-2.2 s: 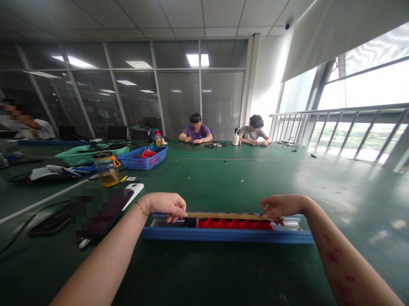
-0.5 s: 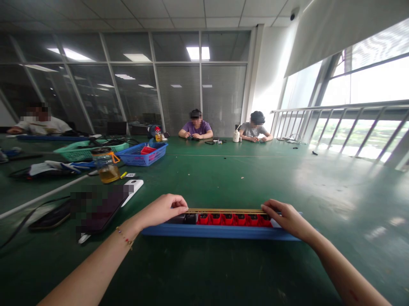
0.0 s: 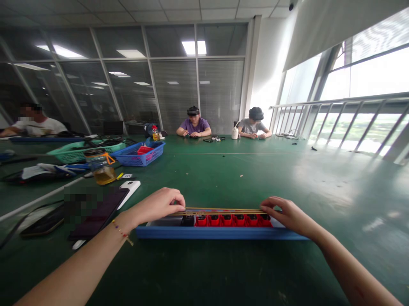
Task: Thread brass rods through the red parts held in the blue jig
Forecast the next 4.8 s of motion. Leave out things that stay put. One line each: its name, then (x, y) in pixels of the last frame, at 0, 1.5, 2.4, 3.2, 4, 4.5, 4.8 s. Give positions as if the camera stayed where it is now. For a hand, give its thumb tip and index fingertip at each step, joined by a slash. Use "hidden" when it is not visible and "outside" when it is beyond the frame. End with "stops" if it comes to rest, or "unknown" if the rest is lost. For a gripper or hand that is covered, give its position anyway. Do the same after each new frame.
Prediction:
thin brass rod: (223, 208) (220, 192) (218, 196) stops
thin brass rod: (223, 211) (225, 194) (217, 198) (220, 199) stops
thin brass rod: (223, 213) (225, 213) (227, 215) (220, 202) stops
left hand: (185, 208)/(183, 211) (185, 193)/(185, 195) (181, 208)/(179, 211) (183, 198)/(181, 203) (190, 199)/(187, 202) (191, 198)/(187, 200) (190, 198)/(191, 198)
right hand: (263, 207)/(260, 208) (271, 188)/(275, 194) (250, 198)/(253, 200) (257, 185)/(255, 186) (259, 231)/(247, 203) (254, 210)/(244, 195) (251, 201)/(246, 199)

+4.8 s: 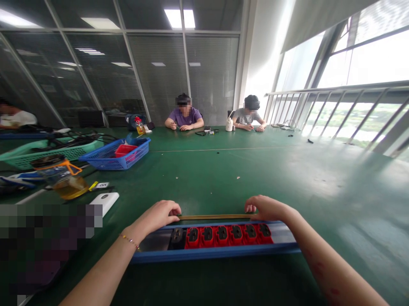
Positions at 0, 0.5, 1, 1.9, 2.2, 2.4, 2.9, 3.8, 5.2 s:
thin brass rod: (216, 215) (213, 211) (216, 212) (220, 228) (219, 229) (219, 228) (220, 230) (221, 229) (222, 206)
thin brass rod: (216, 217) (213, 213) (216, 213) (220, 230) (219, 231) (219, 230) (220, 232) (221, 232) (212, 233)
thin brass rod: (216, 218) (213, 214) (216, 214) (220, 233) (220, 234) (219, 234) (220, 236) (221, 236) (213, 236)
left hand: (180, 218)/(181, 216) (175, 217)/(178, 220) (176, 219)/(183, 217) (179, 229)/(178, 229) (179, 232)/(179, 231) (180, 231)/(181, 234) (181, 234)/(185, 235) (187, 231)/(188, 236) (185, 208)/(185, 212)
right hand: (253, 218)/(247, 214) (251, 212)/(244, 211) (261, 212)/(250, 205) (259, 220)/(263, 227) (261, 221)/(261, 224) (262, 221)/(257, 220) (262, 226)/(257, 227) (259, 228)/(254, 223) (251, 227)/(242, 231)

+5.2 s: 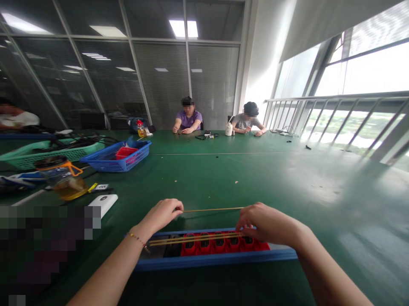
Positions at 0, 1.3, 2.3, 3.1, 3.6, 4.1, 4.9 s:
thin brass rod: (208, 236) (207, 236) (220, 213) stops
thin brass rod: (208, 239) (208, 239) (208, 239) (208, 239) (210, 238) (227, 207) (218, 216)
right hand: (246, 230)/(237, 234) (242, 241)/(239, 235) (257, 211)/(256, 213) (239, 213)/(230, 214) (243, 237)/(239, 238) (271, 204)/(268, 205) (240, 211)/(230, 210)

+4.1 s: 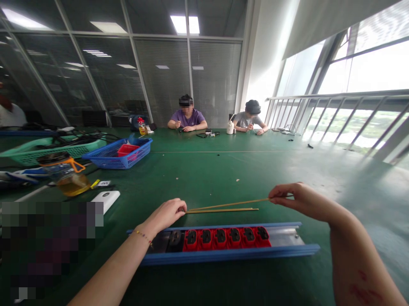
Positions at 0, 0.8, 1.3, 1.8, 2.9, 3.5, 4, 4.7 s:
thin brass rod: (222, 210) (219, 210) (222, 210) (221, 209) (218, 205) (217, 209) (218, 227) (219, 229)
thin brass rod: (222, 211) (219, 211) (222, 211) (221, 210) (218, 207) (217, 211) (218, 228) (219, 232)
thin brass rod: (229, 204) (219, 213) (222, 212) (221, 212) (218, 208) (217, 213) (218, 230) (219, 235)
left hand: (184, 212)/(185, 214) (186, 214)/(185, 215) (186, 213)/(185, 214) (186, 213)/(186, 215) (182, 208)/(183, 214) (184, 215)/(187, 215) (178, 222)/(176, 226) (180, 230)/(181, 231)
right hand: (273, 201)/(270, 202) (241, 208)/(231, 208) (269, 215)/(260, 214) unknown

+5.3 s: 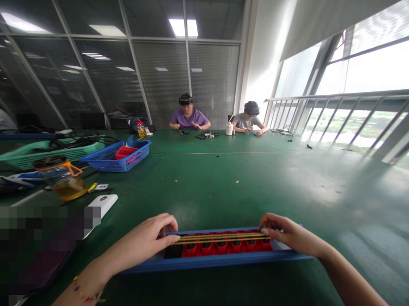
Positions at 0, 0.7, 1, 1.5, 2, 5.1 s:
thin brass rod: (219, 234) (220, 228) (219, 213) (216, 217) stops
thin brass rod: (219, 237) (216, 237) (216, 237) (212, 238) (220, 228) (219, 218)
left hand: (178, 236)/(176, 235) (181, 229)/(179, 235) (176, 211)/(176, 213) (179, 217)/(178, 221) (179, 219)/(180, 222) (182, 212)/(182, 216)
right hand: (264, 230)/(263, 232) (263, 225)/(262, 225) (264, 217)/(259, 209) (271, 236)/(274, 237) (275, 211)/(281, 224) unknown

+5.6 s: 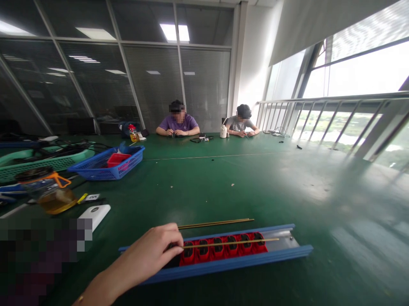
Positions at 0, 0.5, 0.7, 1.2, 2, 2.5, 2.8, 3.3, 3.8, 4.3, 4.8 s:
thin brass rod: (214, 223) (214, 223) (214, 223) (212, 220) (210, 208) (216, 233) (214, 237) (213, 238) (212, 240) (213, 240) (209, 241)
thin brass rod: (217, 224) (217, 224) (217, 224) (212, 222) (210, 209) (216, 234) (214, 238) (213, 240) (212, 242) (213, 243) (209, 244)
thin brass rod: (219, 244) (216, 227) (216, 229) (211, 225) (209, 211) (215, 234) (214, 237) (213, 241) (213, 244) (213, 245) (209, 246)
left hand: (186, 248)/(180, 257) (180, 230)/(178, 235) (180, 233)/(179, 234) (178, 228)/(179, 228) (176, 216)/(179, 215) (177, 236)/(175, 241) (173, 236)/(173, 241) (173, 240)/(172, 244) (173, 245)/(173, 246) (173, 248)/(173, 245) (165, 244)/(163, 248)

